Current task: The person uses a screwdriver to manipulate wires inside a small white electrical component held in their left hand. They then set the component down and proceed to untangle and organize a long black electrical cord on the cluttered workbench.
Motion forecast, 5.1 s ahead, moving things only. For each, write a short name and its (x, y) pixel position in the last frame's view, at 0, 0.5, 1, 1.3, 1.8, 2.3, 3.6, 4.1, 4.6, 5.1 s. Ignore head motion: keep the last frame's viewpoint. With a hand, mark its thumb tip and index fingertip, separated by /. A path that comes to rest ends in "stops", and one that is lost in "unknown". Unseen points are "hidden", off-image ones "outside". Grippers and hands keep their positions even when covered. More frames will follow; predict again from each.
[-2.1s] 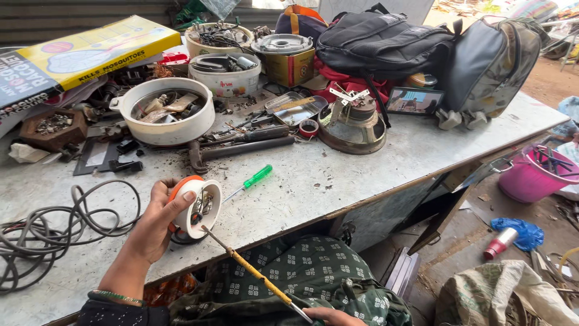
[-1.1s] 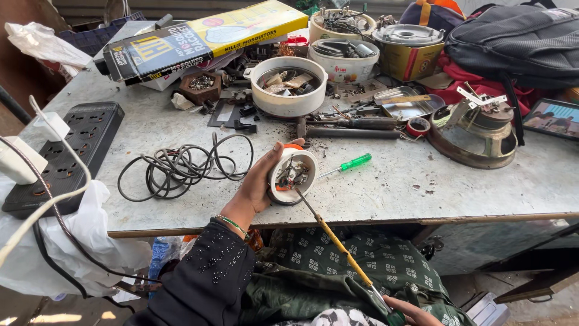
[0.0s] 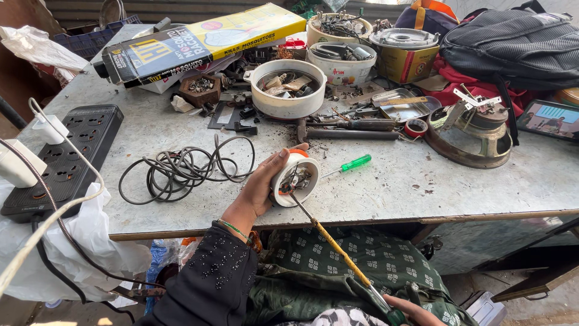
round white and orange electrical component: (295, 178) (297, 181) (286, 178) (287, 175) (291, 180) (290, 179) (274, 168) (277, 180) (284, 186) (287, 185)
long screwdriver with green handle and yellow-taped shaft: (351, 265) (352, 269) (341, 260) (353, 248) (341, 255) (341, 256) (387, 234) (395, 168) (393, 162) (393, 162)
left hand: (285, 151)/(305, 149) (294, 162)/(309, 153) (271, 155)/(289, 145) (273, 150)/(288, 143) (283, 158)/(294, 148) (278, 155)/(292, 146) (250, 148)/(271, 140) (247, 161)/(277, 157) (256, 163)/(286, 156) (262, 162)/(291, 154)
right hand: (397, 316)/(385, 293) (391, 314)/(378, 297) (402, 306)/(390, 286) (407, 294)/(408, 269) (397, 296)/(385, 282) (394, 298)/(385, 279) (433, 286)/(439, 259) (430, 194)/(435, 177) (294, 203)/(301, 196) (292, 206)/(302, 201)

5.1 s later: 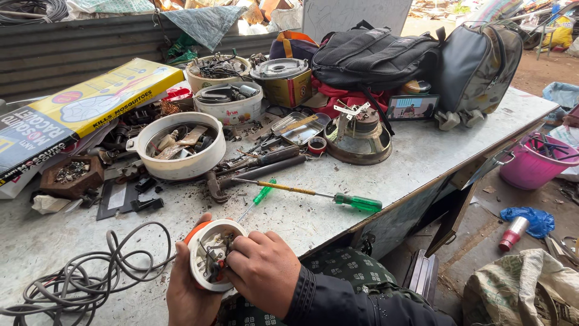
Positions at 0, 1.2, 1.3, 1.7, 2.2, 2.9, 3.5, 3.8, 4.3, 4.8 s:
left hand: (175, 243)/(207, 218) (179, 245)/(212, 219) (179, 244)/(212, 219) (178, 244)/(213, 219) (179, 245)/(213, 220) (177, 246)/(211, 218) (177, 245)/(212, 219) (178, 247)/(211, 220) (158, 247)/(192, 220) (154, 251)/(187, 222)
right hand: (226, 279)/(236, 269) (232, 279)/(238, 267) (230, 280)/(238, 268) (230, 279)/(239, 268) (230, 279)/(237, 268) (227, 276)/(233, 267) (228, 276)/(234, 268) (230, 280)/(233, 266) (256, 224)/(254, 216) (247, 195)/(248, 195)

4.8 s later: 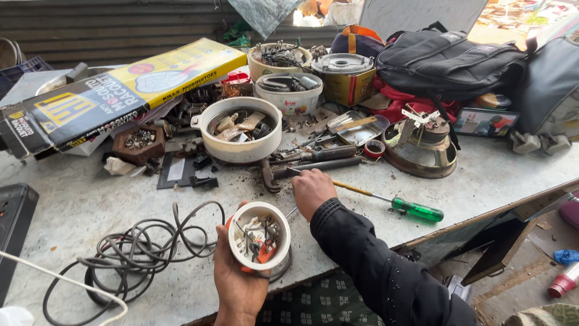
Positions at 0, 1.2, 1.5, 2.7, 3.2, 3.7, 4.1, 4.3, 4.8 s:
left hand: (216, 228)/(246, 205) (221, 227)/(251, 206) (223, 227)/(253, 204) (228, 228)/(257, 205) stops
right hand: (298, 187)/(298, 187) (449, 118)/(454, 116) (366, 165)/(364, 155) (338, 212)/(340, 210) (439, 137)/(443, 136) (432, 134)/(437, 134) (434, 133)/(438, 131) (433, 132)/(438, 130) (296, 144)/(298, 136)

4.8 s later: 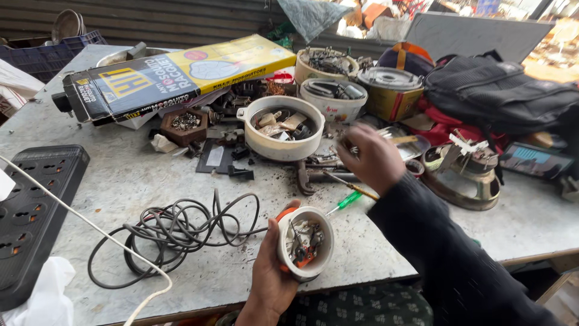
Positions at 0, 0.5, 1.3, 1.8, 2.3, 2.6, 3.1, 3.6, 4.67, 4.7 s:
round white and orange electrical component: (304, 241) (301, 239) (308, 248) (311, 252) (311, 250) (304, 244) (299, 241) (312, 258) (302, 248) (303, 248)
long screwdriver with green handle and yellow-taped shaft: (365, 193) (365, 193) (365, 193) (365, 193) (407, 222) (445, 224) (395, 274) (398, 278) (428, 306) (428, 306)
left hand: (268, 221)/(298, 206) (264, 222)/(293, 202) (271, 226)/(302, 207) (273, 229)/(305, 208) (275, 227)/(309, 208) (263, 224)/(301, 206) (251, 222)/(300, 207) (275, 225)/(319, 214) (263, 227)/(300, 205) (264, 227)/(300, 205)
right hand: (342, 152)/(346, 145) (323, 251)/(328, 242) (383, 252)/(382, 242) (359, 252)/(354, 236) (432, 247)/(439, 236) (451, 270)/(450, 255) (435, 302)/(429, 272) (437, 304)/(429, 278) outside/(469, 311) outside/(470, 312)

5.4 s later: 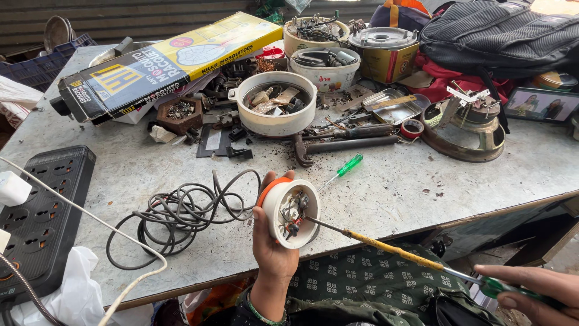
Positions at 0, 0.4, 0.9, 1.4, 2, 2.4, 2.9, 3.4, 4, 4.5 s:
round white and orange electrical component: (290, 212) (296, 218) (293, 221) (302, 224) (299, 216) (298, 218) (285, 205) (290, 211) (295, 213) (296, 213)
long screwdriver with green handle and yellow-taped shaft: (429, 264) (422, 270) (424, 276) (424, 280) (413, 282) (407, 275) (447, 213) (427, 283) (430, 276) (432, 272)
left hand: (254, 210)/(273, 174) (265, 216)/(283, 179) (257, 217)/(279, 180) (277, 223)/(293, 184) (275, 210)/(286, 177) (277, 212)/(285, 178) (247, 197)/(272, 173) (253, 202)/(276, 172) (260, 204)/(280, 173) (264, 204)/(280, 174)
right hand: (501, 299)/(482, 272) (491, 291)/(464, 279) (499, 305)/(472, 288) (498, 304)/(475, 293) outside/(467, 294) outside/(466, 298) (490, 265)/(491, 250) outside/(497, 301) (511, 325)/(498, 288) outside/(494, 285)

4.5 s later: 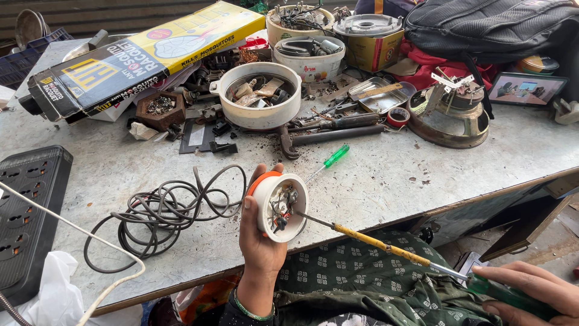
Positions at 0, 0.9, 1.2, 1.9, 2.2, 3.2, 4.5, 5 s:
round white and orange electrical component: (280, 206) (279, 206) (279, 206) (275, 204) (281, 202) (301, 211) stops
long screwdriver with green handle and yellow-taped shaft: (416, 259) (418, 260) (415, 258) (432, 231) (386, 166) (364, 164) stops
left hand: (246, 199)/(263, 168) (246, 199)/(263, 167) (246, 198)/(263, 167) (240, 196)/(262, 166) (242, 194)/(270, 168) (270, 198)/(288, 173) (273, 200)/(290, 173) (273, 201)/(291, 173)
right hand: (492, 307)/(475, 269) (497, 307)/(479, 270) (492, 306)/(476, 267) (506, 281)/(496, 253) (420, 200)/(426, 191) (317, 228)/(320, 218) stops

